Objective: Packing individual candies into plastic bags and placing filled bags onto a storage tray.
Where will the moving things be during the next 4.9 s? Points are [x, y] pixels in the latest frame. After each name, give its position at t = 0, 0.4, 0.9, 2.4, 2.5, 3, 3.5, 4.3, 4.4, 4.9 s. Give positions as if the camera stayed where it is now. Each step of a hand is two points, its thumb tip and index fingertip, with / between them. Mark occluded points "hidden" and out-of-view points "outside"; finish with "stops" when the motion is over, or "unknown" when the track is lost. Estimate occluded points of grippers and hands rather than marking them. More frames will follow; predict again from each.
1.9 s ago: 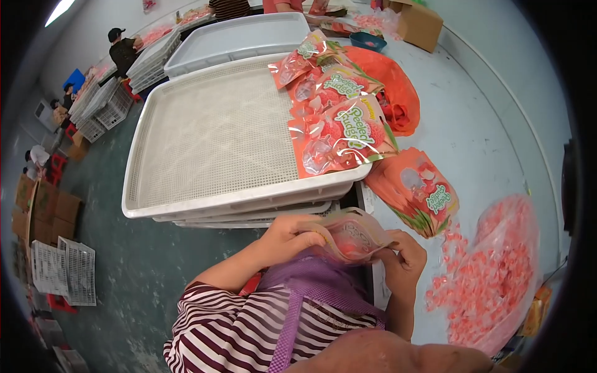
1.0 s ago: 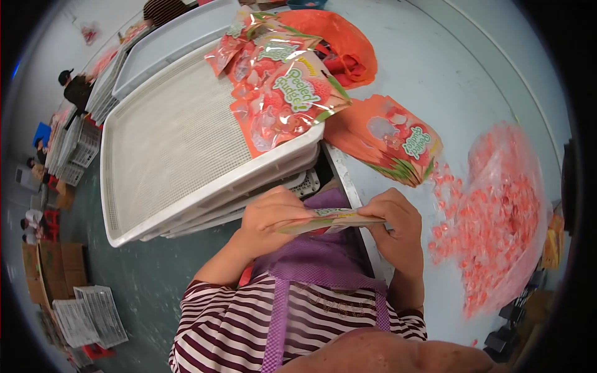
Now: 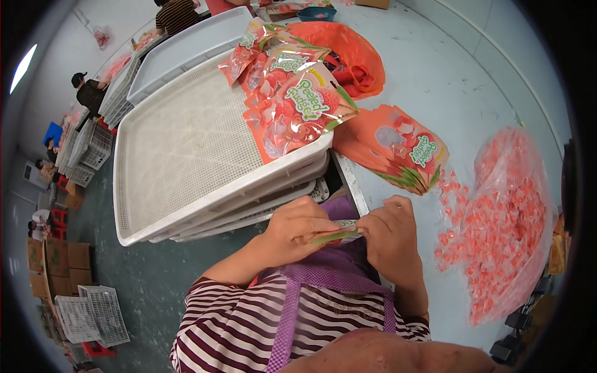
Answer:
pink printed candy pouch: [338, 232] [340, 237] [331, 233] [258, 65] [250, 62] [262, 60] stops
pink printed candy pouch: [404, 143] [404, 143] [404, 143] [404, 143] [404, 143] [407, 146] [403, 146] [390, 180] [397, 176] [362, 188]
left hand: [333, 238]/[338, 225] [337, 243]/[340, 233] [315, 242]/[315, 223] [252, 83]/[241, 67] [246, 83]/[235, 68] [335, 212]/[363, 175] [368, 178]/[369, 149] [374, 224]/[376, 211] [374, 224]/[385, 215] [347, 232]/[350, 225]
right hand: [363, 229]/[363, 226] [358, 235]/[354, 232] [372, 229]/[367, 220] [447, 176]/[445, 165] [440, 163]/[445, 154] [424, 174]/[451, 167] [423, 172]/[421, 178] [392, 218]/[403, 198] [395, 221]/[411, 191] [376, 232]/[393, 197]

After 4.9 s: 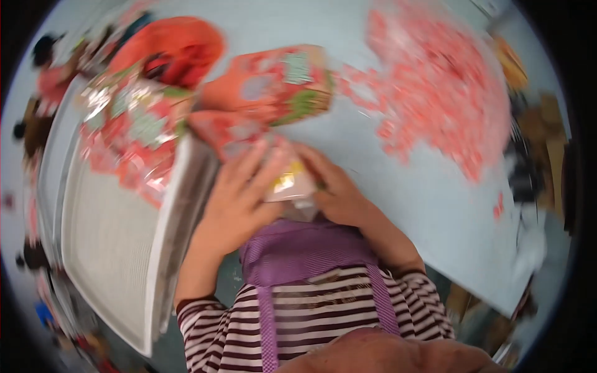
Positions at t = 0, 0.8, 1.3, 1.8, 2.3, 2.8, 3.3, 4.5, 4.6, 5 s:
pink printed candy pouch: [261, 154] [293, 142] stops
left hand: [273, 211]/[269, 204] [322, 145]/[317, 136] [322, 143]/[318, 137] [322, 143]/[318, 136] [319, 141]/[312, 138] [318, 143]/[313, 139] [321, 142]/[316, 136] stops
right hand: [302, 188]/[294, 141] [380, 170]/[380, 153] [410, 186]/[415, 172] [364, 184]/[373, 168] [468, 201]/[464, 192] [430, 196]/[426, 187] [402, 191]/[403, 179] [385, 174]/[394, 157] [382, 176]/[388, 158] [378, 163]/[382, 145]

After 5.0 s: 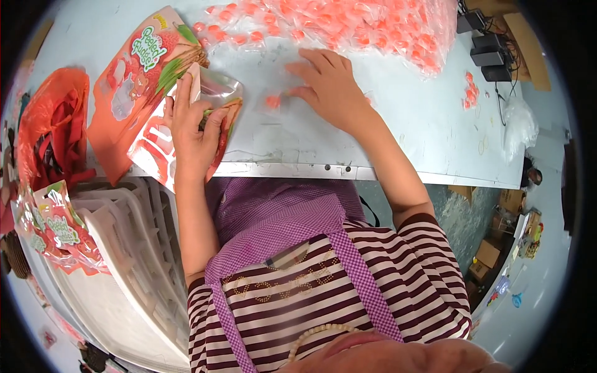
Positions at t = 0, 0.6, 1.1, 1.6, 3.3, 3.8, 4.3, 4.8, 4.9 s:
right hand: [297, 90]/[291, 68] [288, 66]/[284, 41] [293, 126]/[280, 111] [321, 84]/[317, 59] [269, 72]/[274, 38] [278, 89]/[279, 57] [257, 87]/[247, 63] [224, 52]/[209, 33] [225, 52]/[210, 34]

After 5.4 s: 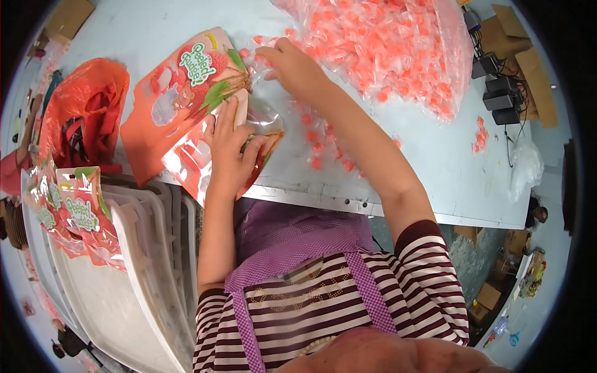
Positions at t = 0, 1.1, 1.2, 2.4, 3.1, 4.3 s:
pink printed candy pouch: [222, 145] [223, 143] [222, 143] [255, 152] [295, 169] [281, 155]
handful of wrapped pink candies: [321, 142] [329, 158] [329, 159] [312, 136] [324, 160] hidden
handful of wrapped pink candies: hidden [389, 149] [389, 149] [389, 149] [389, 149] [353, 123]
left hand: [258, 139]/[250, 132] [254, 137]/[244, 127] [253, 138]/[244, 129] [289, 145]/[287, 141] [286, 177]/[280, 166] [302, 157]/[300, 155]
right hand: [267, 74]/[259, 56] [298, 175]/[299, 149] [298, 174]/[301, 152] [313, 122]/[301, 121] [360, 210]/[350, 146] [375, 98]/[349, 102]

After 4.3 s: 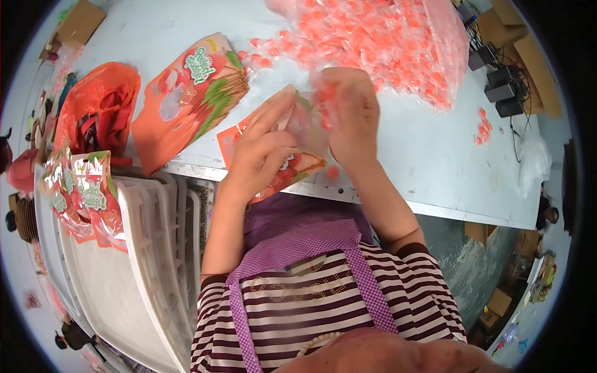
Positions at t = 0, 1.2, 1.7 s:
pink printed candy pouch: [272, 145] [256, 167] [263, 145]
handful of wrapped pink candies: [326, 104] hidden [257, 136]
left hand: [292, 147]/[290, 144] [271, 151]/[270, 149] [254, 157]/[252, 150]
right hand: [351, 83]/[330, 90] [284, 177]/[274, 136] [322, 172]/[313, 162]

